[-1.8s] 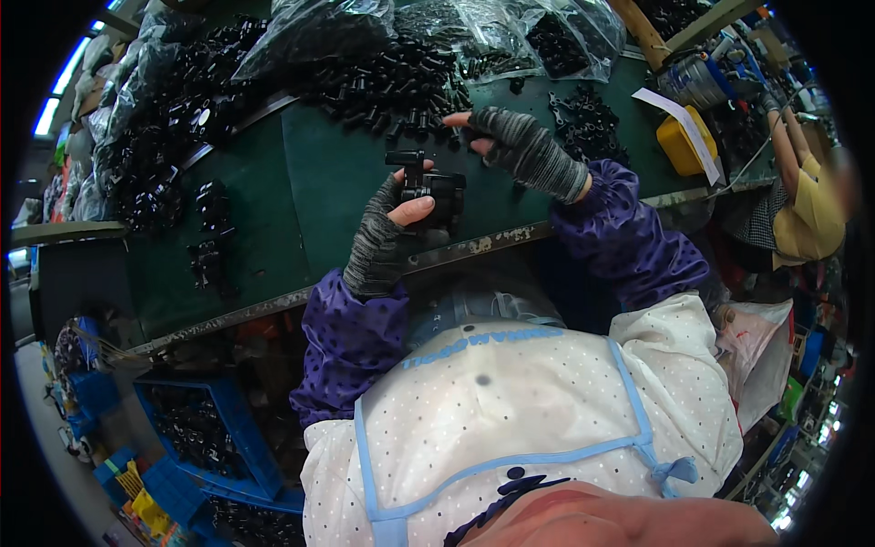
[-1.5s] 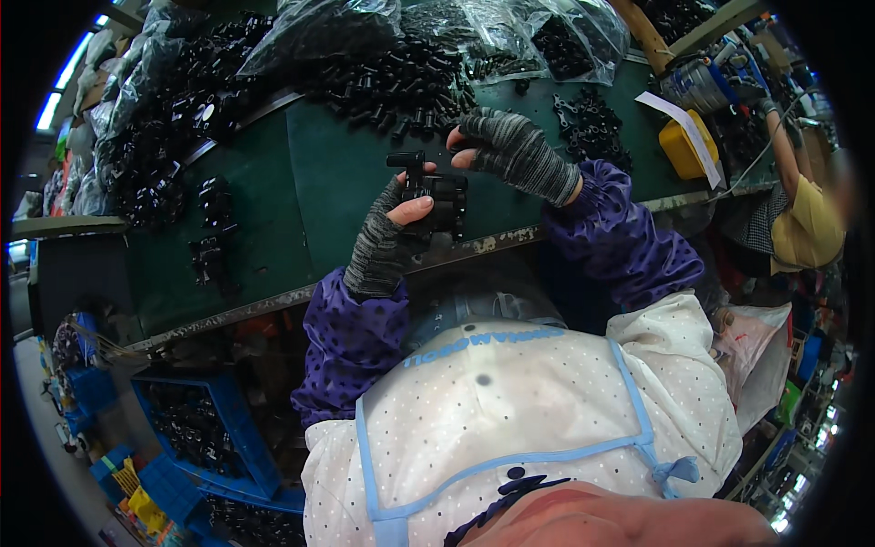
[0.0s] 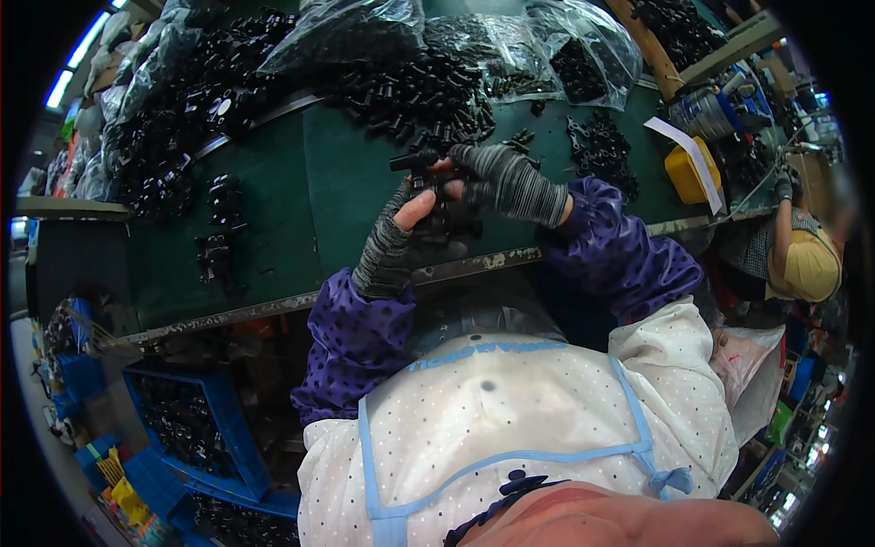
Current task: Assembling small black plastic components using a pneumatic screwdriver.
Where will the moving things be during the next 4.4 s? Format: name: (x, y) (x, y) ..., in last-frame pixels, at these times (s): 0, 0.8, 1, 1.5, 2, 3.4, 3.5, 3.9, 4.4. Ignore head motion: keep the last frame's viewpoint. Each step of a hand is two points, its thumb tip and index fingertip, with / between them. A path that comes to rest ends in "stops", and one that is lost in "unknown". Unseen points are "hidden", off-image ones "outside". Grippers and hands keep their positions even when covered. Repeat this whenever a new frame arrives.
black plastic housing assembly: (216, 257) (289, 234) (421, 205) (459, 205) (466, 210) (484, 199) (462, 216) stops
pneumatic screwdriver with brass nose: hidden (559, 15) (559, 15) hidden hidden (559, 62) (534, 28) hidden hidden
left hand: (426, 200)/(447, 170) (284, 234)/(279, 199) (422, 219)/(403, 177) (449, 228)/(456, 167) (456, 235)/(464, 172) (474, 206)/(481, 145) (448, 231)/(461, 182) (447, 228)/(461, 190) (451, 231)/(475, 196)
right hand: (451, 196)/(446, 162) (550, 142)/(544, 128) (540, 143)/(528, 126) (488, 174)/(485, 161) (490, 209)/(489, 197) (677, 12)/outside (563, 46)/outside (574, 126)/(579, 116) (488, 192)/(484, 176)

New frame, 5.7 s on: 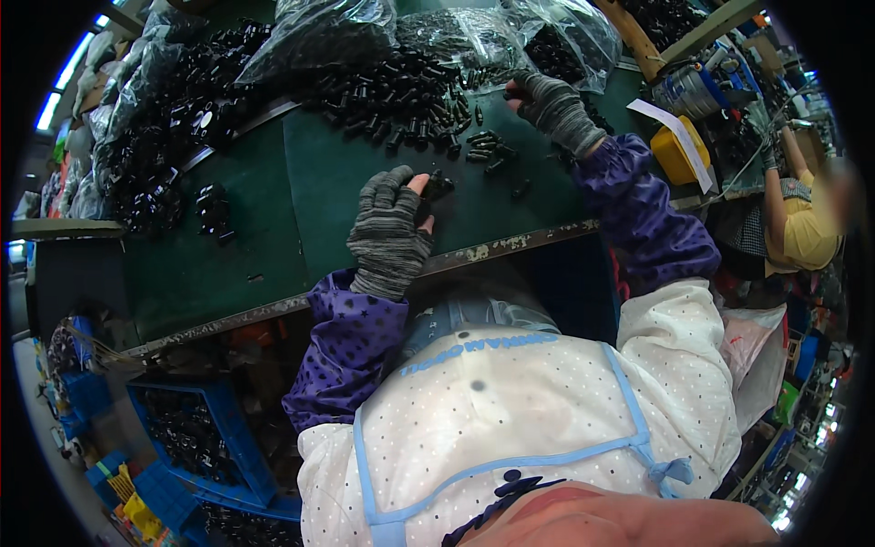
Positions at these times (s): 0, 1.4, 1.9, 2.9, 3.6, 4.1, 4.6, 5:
black plastic housing assembly: (213, 212) (213, 212) (213, 212) (348, 166) (408, 198) (415, 199) (412, 197) (409, 197)
left hand: (416, 215)/(419, 169) (417, 207)/(409, 176) (344, 194)/(358, 164) (325, 162)/(328, 147) (405, 221)/(394, 160) (429, 208)/(405, 154) (426, 204)/(397, 149) (433, 203)/(406, 148)
right hand: (509, 102)/(506, 88) (414, 163)/(420, 144) (447, 36)/(440, 42) (529, 107)/(521, 75) (475, 139)/(476, 133) (436, 187)/(426, 167) (433, 179)/(438, 160) (441, 182)/(430, 152)

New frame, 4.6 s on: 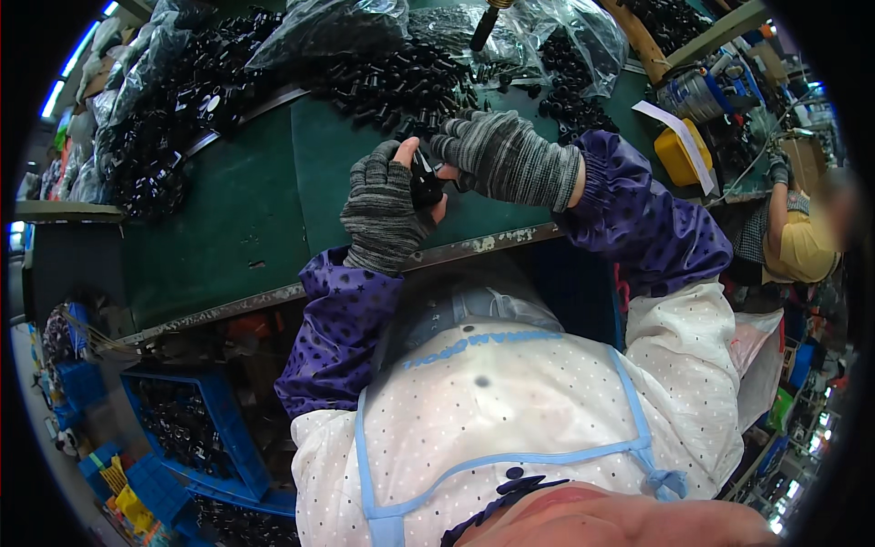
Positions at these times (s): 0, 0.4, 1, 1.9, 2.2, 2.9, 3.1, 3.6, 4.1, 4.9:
black plastic housing assembly: (427, 182) (428, 182) (422, 163) (444, 156) (452, 155) (462, 157) (458, 164) (427, 194) (431, 192) (440, 193)
pneumatic screwdriver with brass nose: (492, 12) (492, 12) (483, 37) (488, 65) (491, 69) (510, 55) (524, 27) (537, 18) stops
left hand: (436, 193)/(411, 136) (443, 193)/(419, 136) (430, 179)/(409, 121) (447, 169)/(429, 108) (454, 173)/(435, 108) (465, 172)/(449, 102) (458, 181)/(445, 118) (420, 213)/(424, 161) (421, 211)/(435, 176) (423, 210)/(443, 177)
right hand: (444, 168)/(449, 150) (452, 172)/(443, 141) outside outside outside outside outside (557, 128)/(570, 115) (455, 166)/(447, 157) (459, 181)/(436, 164)

